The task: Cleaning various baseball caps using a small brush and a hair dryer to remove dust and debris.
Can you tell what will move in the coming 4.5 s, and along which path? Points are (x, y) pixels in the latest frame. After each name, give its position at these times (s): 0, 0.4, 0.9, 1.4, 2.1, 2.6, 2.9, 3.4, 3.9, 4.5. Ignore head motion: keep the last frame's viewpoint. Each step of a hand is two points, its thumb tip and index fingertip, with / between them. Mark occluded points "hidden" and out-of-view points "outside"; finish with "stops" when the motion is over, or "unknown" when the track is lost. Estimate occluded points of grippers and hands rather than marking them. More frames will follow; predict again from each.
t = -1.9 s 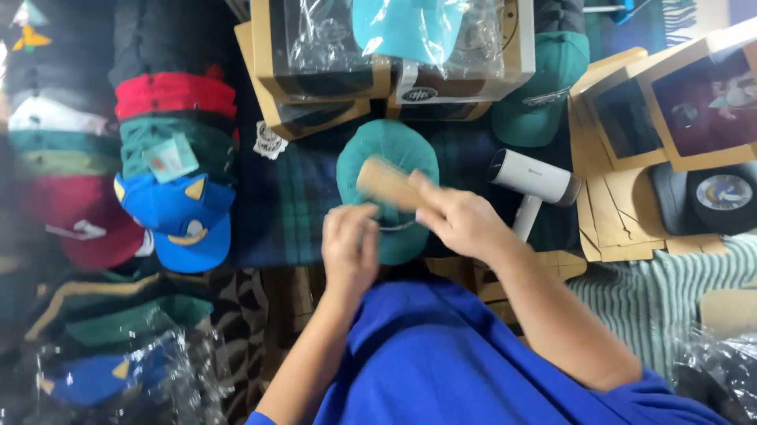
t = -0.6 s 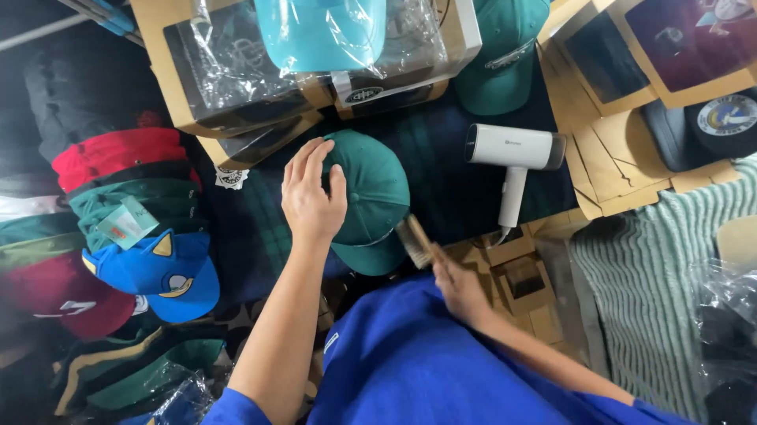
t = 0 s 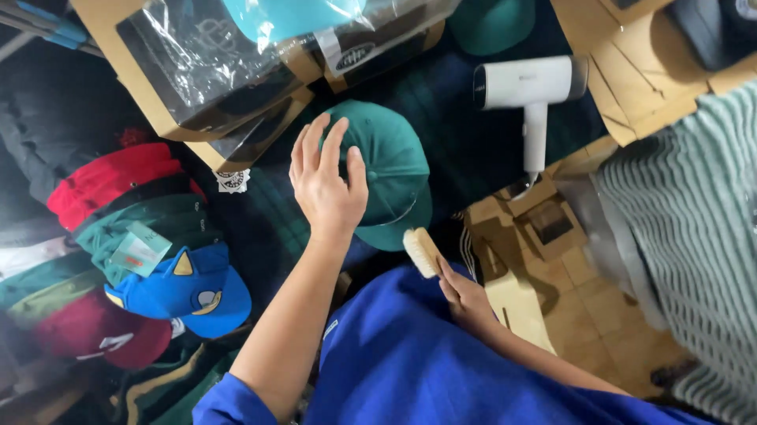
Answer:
teal green baseball cap: (381, 174) (378, 186) (376, 188) (375, 188) (361, 200) (369, 195) (368, 186) (362, 187) (361, 181) (364, 189)
small wooden brush: (426, 256) (435, 212) (420, 239) (431, 201) (384, 165) (323, 128) (417, 120) (441, 135) (372, 228) (458, 170)
left hand: (352, 148)/(344, 121) (359, 157)/(350, 125) (347, 154)/(347, 122) (344, 152)/(343, 119) (317, 154)/(324, 128) (273, 162)/(284, 128) (287, 165)/(299, 132) (292, 163)/(310, 137) (324, 158)/(317, 133) (318, 164)/(313, 137)
right hand: (442, 271)/(440, 244) (434, 242)/(440, 214) (431, 263)/(427, 253) (415, 239)/(438, 209) (402, 209)/(400, 185) (353, 142)/(357, 147) (439, 146)/(425, 122) (455, 169)/(453, 142) (387, 247)/(389, 242) (463, 201)/(467, 184)

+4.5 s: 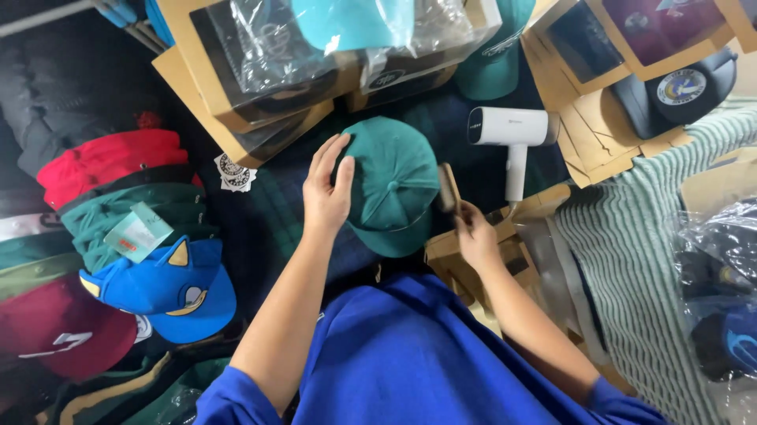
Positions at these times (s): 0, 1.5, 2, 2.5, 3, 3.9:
teal green baseball cap: (390, 187) (402, 174) (403, 196) (389, 222) (365, 221) (367, 206)
small wooden brush: (450, 192) (455, 209) stops
white hair dryer: (513, 132) (493, 129) (424, 108) (312, 165) (276, 195) (279, 188)
left hand: (349, 160)/(347, 137) (358, 154)/(341, 137) (333, 174)/(328, 153) (296, 202)/(291, 166) (317, 208)/(302, 181) (308, 212)/(296, 189)
right hand: (454, 218)/(458, 204) (495, 180)/(495, 167) (465, 154)/(446, 114) (386, 187)/(352, 143) (361, 191)/(348, 165) (373, 157)/(358, 139)

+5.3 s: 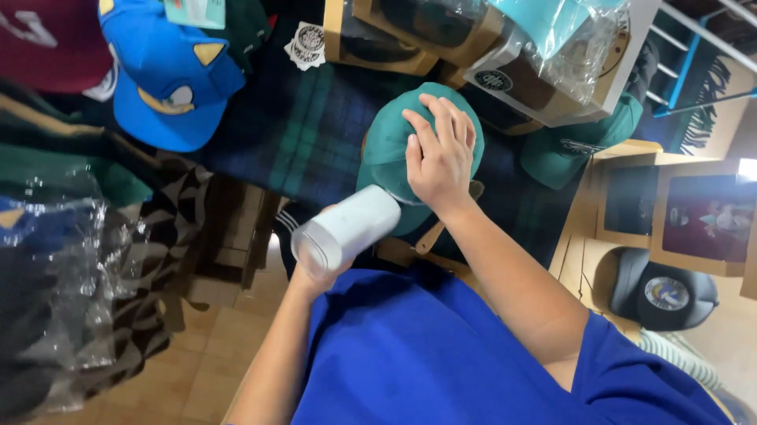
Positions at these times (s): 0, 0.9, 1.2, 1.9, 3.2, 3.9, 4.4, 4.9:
teal green baseball cap: (400, 151) (436, 161) (436, 161) (431, 171) (429, 160) (426, 169) (426, 171) (421, 173)
white hair dryer: (345, 230) (422, 266) (451, 256) (498, 209) (431, 250) (406, 256) (335, 247) (444, 249)
left hand: (357, 246)/(322, 225) (406, 278)/(412, 243) (432, 281)/(447, 236) (461, 128)/(473, 114) (474, 126)/(470, 108) stops
right hand: (415, 135)/(406, 114) (444, 263)/(447, 239) (431, 304)/(428, 272) (474, 223)/(470, 229) (416, 254)/(403, 266) (385, 244)/(384, 270) (309, 249)/(326, 241) (417, 225)/(409, 250)

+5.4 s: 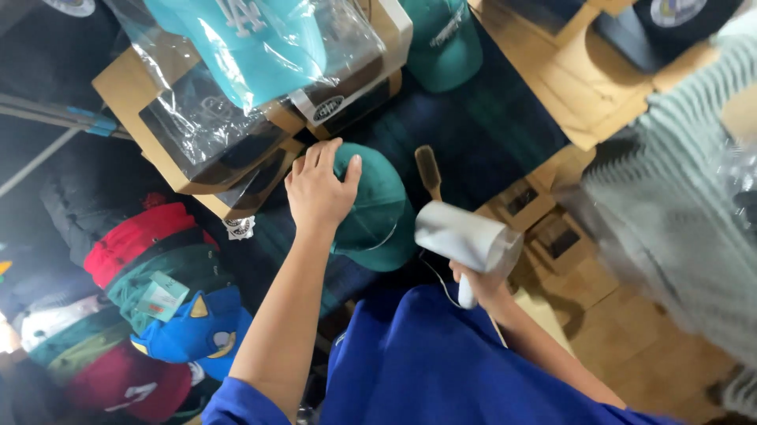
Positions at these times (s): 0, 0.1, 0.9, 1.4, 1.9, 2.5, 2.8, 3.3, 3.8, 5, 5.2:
teal green baseball cap: (374, 208) (372, 210) (369, 212) (364, 216) (362, 219) (363, 216) (367, 219) (357, 223) (355, 220) (375, 204) (377, 203)
small wooden brush: (428, 172) (428, 172) (428, 172) (417, 187) (349, 210) (345, 164) (312, 168) (293, 175) (191, 236) (142, 300) (184, 227)
white hair dryer: (467, 238) (483, 207) (490, 114) stops
left hand: (357, 162)/(339, 143) (355, 161)/(338, 144) (325, 179)/(304, 167) (320, 180)/(301, 166) (320, 183)/(301, 166) (305, 189)/(304, 172) (296, 192)/(298, 178) (271, 210)/(296, 183) (294, 232)/(294, 208) (370, 258)/(366, 253) (372, 258)/(368, 255)
right hand: (445, 261)/(460, 259) (462, 229)/(475, 221) (479, 175)/(486, 169) (443, 204)/(440, 192) (422, 197)/(418, 170) (410, 164)/(395, 147) (383, 159)/(365, 142) (372, 158)/(355, 143) (351, 166)/(336, 153) (281, 187)/(283, 179) (351, 157)/(339, 140)

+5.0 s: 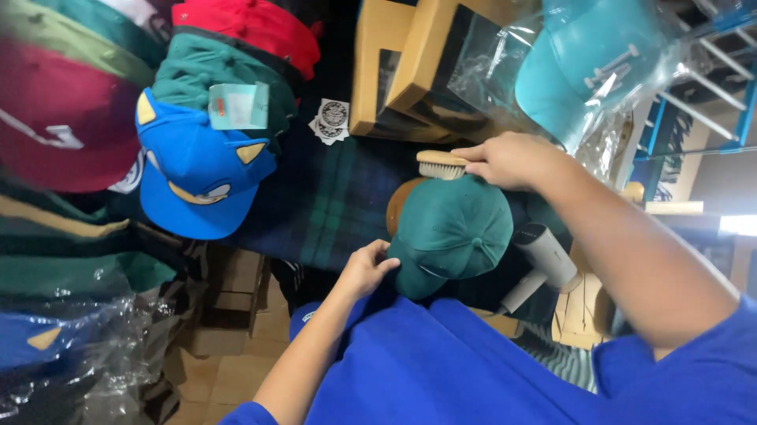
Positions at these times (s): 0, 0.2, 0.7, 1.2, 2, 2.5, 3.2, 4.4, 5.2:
teal green baseball cap: (450, 234) (447, 233) (432, 230) (417, 222) (489, 250) (481, 247) stops
small wooden brush: (445, 163) (498, 172) (487, 227) (470, 297) (462, 304) (423, 292) (402, 286) (458, 271) (380, 266)
left hand: (400, 261)/(395, 253) (399, 262)/(395, 256) (402, 260)/(397, 253) (406, 278)/(397, 274) (502, 213)/(509, 188) (497, 229)/(510, 194) stops
right hand: (468, 167)/(458, 157) (518, 205)/(515, 183) (489, 257)/(491, 238) (481, 322)/(483, 301) (460, 328)/(472, 310) (405, 318)/(430, 300) (384, 313)/(409, 298) (449, 292)/(458, 281) (380, 299)/(380, 284)

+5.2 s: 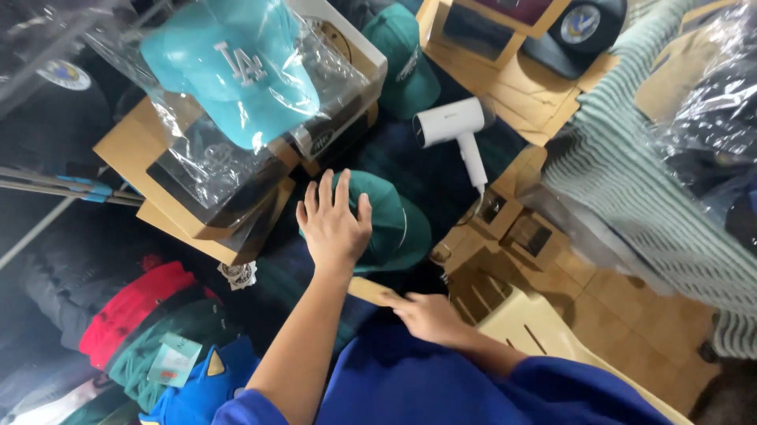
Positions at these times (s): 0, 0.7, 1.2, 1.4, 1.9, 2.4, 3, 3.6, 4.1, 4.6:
teal green baseball cap: (381, 222) (381, 219) (364, 230) (365, 231) (369, 228) (396, 251) (403, 255) (377, 254) (402, 242) (441, 99)
small wooden brush: (373, 292) (457, 202) (407, 189) (391, 170) stops
white hair dryer: (454, 126) (454, 126) (454, 126) (454, 126) (454, 126) (454, 126) (454, 126) (454, 126) (441, 148) (457, 162)
left hand: (363, 197)/(345, 171) (343, 195)/(338, 182) (350, 277)/(338, 272) (364, 279)/(336, 276) (367, 273)/(313, 262) (374, 299)/(355, 270) (363, 284)/(355, 277) (331, 277)/(330, 270) (341, 248)/(333, 243) (397, 112)/(390, 119)
right hand: (397, 310)/(386, 301) (472, 223)/(471, 214) (415, 188)/(393, 179) (399, 195)/(369, 174) (408, 191)/(369, 160) (439, 206)/(419, 194) (423, 195)/(420, 196) (401, 199)/(399, 198) (465, 146)/(455, 126) (486, 104)/(473, 85)

